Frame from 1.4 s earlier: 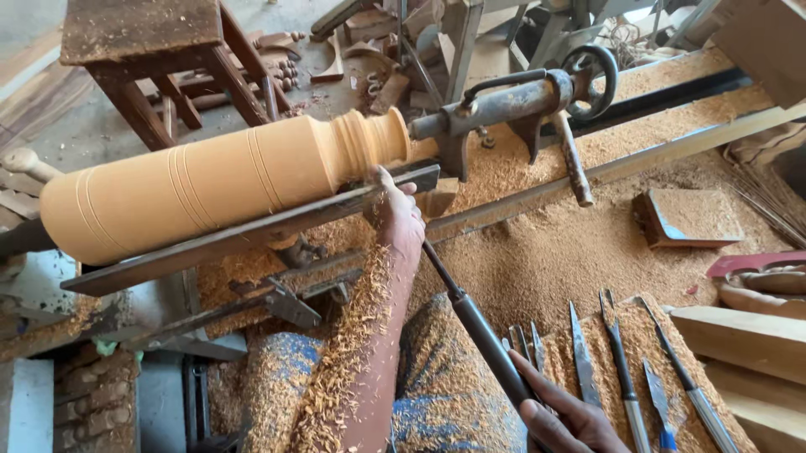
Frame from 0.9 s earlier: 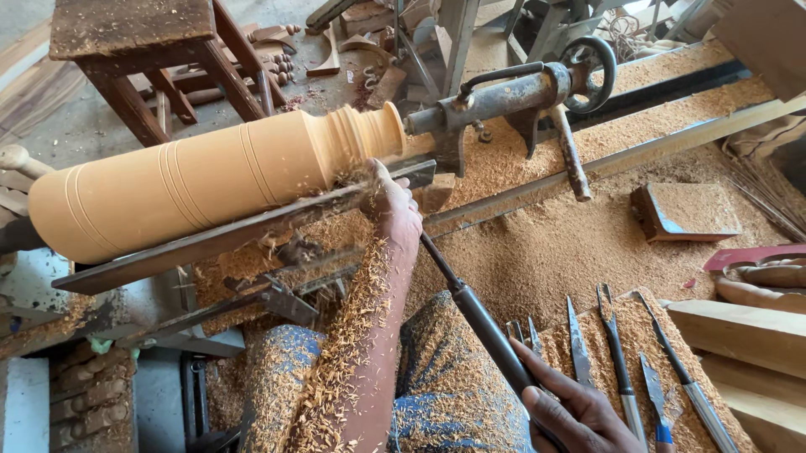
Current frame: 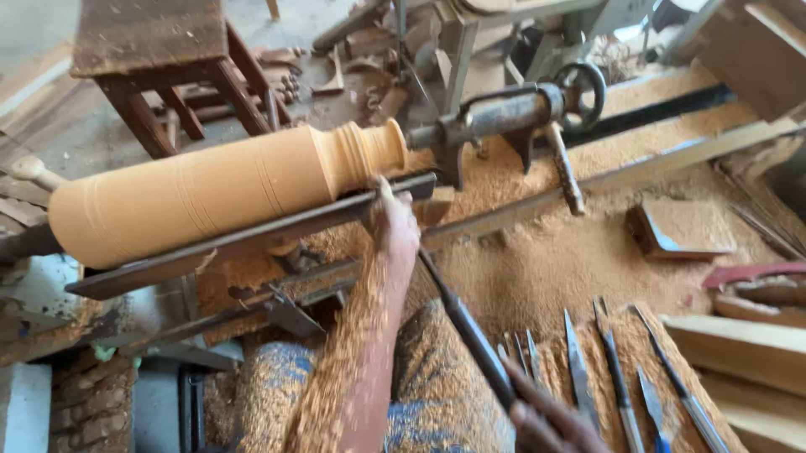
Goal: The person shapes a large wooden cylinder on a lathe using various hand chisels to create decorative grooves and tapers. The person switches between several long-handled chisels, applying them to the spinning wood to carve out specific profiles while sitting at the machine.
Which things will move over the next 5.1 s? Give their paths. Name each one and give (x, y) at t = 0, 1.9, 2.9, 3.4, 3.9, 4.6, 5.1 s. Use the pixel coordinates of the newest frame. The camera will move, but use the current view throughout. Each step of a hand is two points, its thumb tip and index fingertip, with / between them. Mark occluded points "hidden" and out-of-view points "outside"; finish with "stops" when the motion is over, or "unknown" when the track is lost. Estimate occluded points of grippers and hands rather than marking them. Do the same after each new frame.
long black-handled turning chisel: (457, 311) (451, 304) (447, 309) (449, 305) (455, 299) (439, 307) (470, 297)
left hand: (377, 170)/(410, 194) (378, 168)/(409, 195) (372, 165)/(401, 188) (373, 162)/(406, 187) (372, 163)/(398, 183) (381, 161)/(406, 177) (381, 161)/(415, 187)

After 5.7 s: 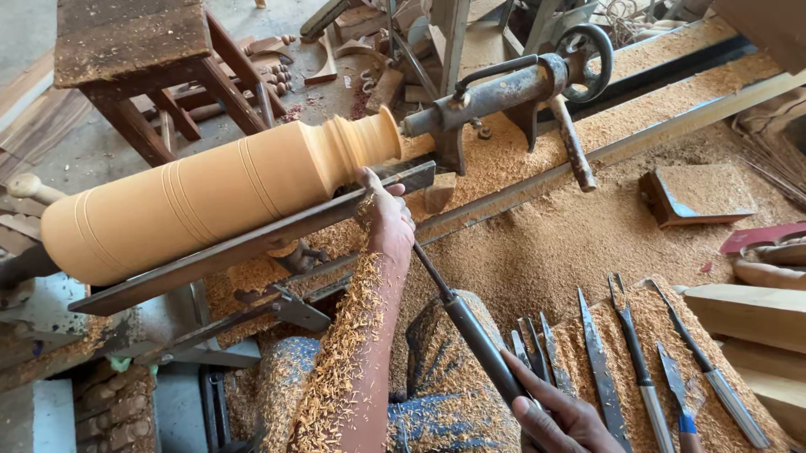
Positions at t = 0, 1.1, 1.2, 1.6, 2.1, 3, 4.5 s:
long black-handled turning chisel: (456, 307) (438, 319) (435, 317) (431, 319) (442, 317) (438, 311) (455, 303)
right hand: (517, 399)/(505, 360) (485, 421)/(486, 376) (482, 416)/(484, 374) (473, 421)/(478, 373) (491, 411)/(490, 361) (481, 414)/(487, 373) unknown

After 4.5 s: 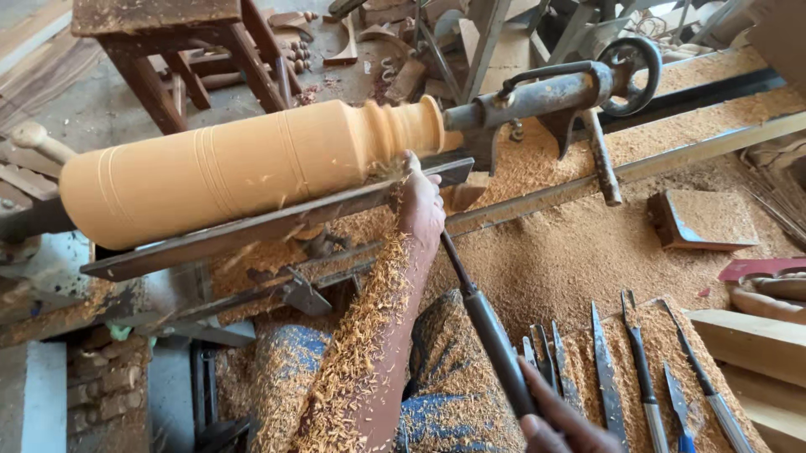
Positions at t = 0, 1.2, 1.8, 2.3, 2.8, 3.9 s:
long black-handled turning chisel: (476, 303) (471, 311) (486, 302) (469, 304) (458, 303) (472, 295)
left hand: (406, 148)/(435, 178) (389, 158)/(424, 184) (388, 155)/(423, 176) (390, 152)/(424, 179) (402, 150)/(431, 179) (390, 150)/(422, 180)

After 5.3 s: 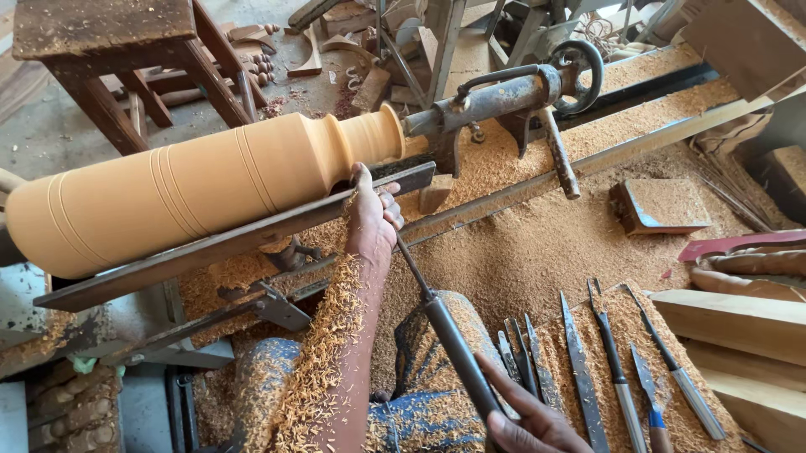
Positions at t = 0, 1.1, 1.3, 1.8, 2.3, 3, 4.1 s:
long black-handled turning chisel: (436, 310) (459, 301) (463, 300) (452, 311) (431, 313) (424, 313) (408, 289)
left hand: (355, 162)/(395, 187) (376, 156)/(414, 182) (381, 154)/(407, 182) (382, 170)/(407, 197) (345, 168)/(384, 192) (348, 169)/(384, 193) (341, 152)/(372, 178)
right hand: (493, 415)/(481, 365) (509, 396)/(508, 357) (514, 389)/(509, 348) (502, 388)/(493, 350) (481, 394)/(477, 355) (475, 379)/(472, 346) (484, 360)/(477, 328)

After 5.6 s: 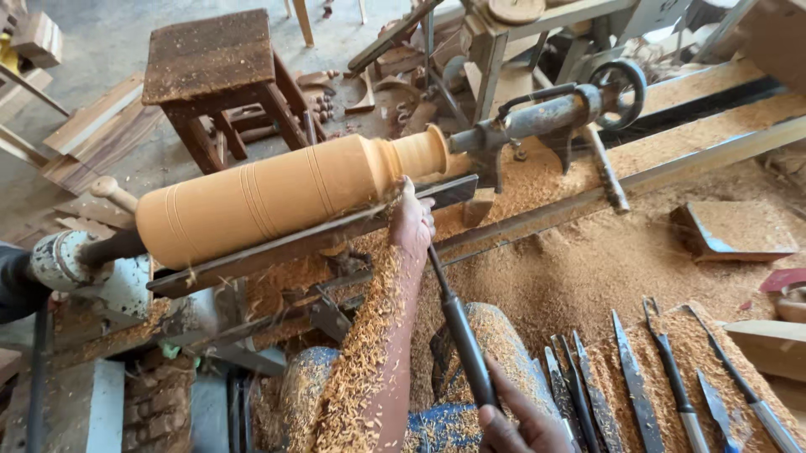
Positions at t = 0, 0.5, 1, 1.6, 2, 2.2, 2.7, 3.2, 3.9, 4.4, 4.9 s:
long black-handled turning chisel: (453, 311) (477, 308) (471, 303) (474, 313) (473, 307) (473, 305) (465, 309) (523, 294) (520, 292) (524, 286) (522, 281)
left hand: (401, 177)/(430, 200) (381, 181)/(422, 200) (380, 179)/(418, 200) (378, 180)/(417, 200) (378, 181)/(419, 202) (378, 181)/(419, 202) (393, 178)/(421, 200) (448, 162)/(472, 187) (440, 163)/(464, 187) (436, 163)/(468, 183) (441, 157)/(461, 180)

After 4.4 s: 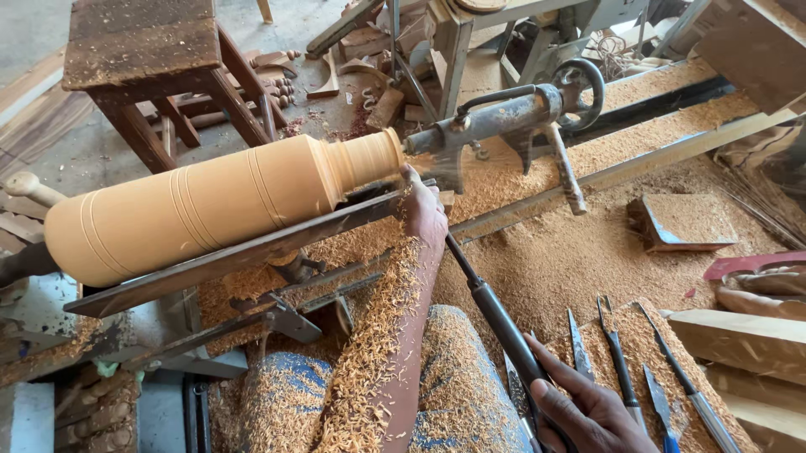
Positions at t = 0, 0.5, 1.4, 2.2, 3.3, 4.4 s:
long black-handled turning chisel: (484, 296) (481, 291) (486, 289) (483, 287) (472, 298) (464, 306)
left hand: (399, 165)/(432, 185) (404, 159)/(425, 183) (402, 163)/(427, 183) (403, 161)/(425, 184) (381, 141)/(411, 165) (385, 172)/(416, 198)
right hand: (537, 385)/(528, 348) (528, 387)/(522, 346) (537, 373)/(527, 340) (540, 379)/(529, 343) (511, 393)/(508, 351) (510, 401)/(508, 357)

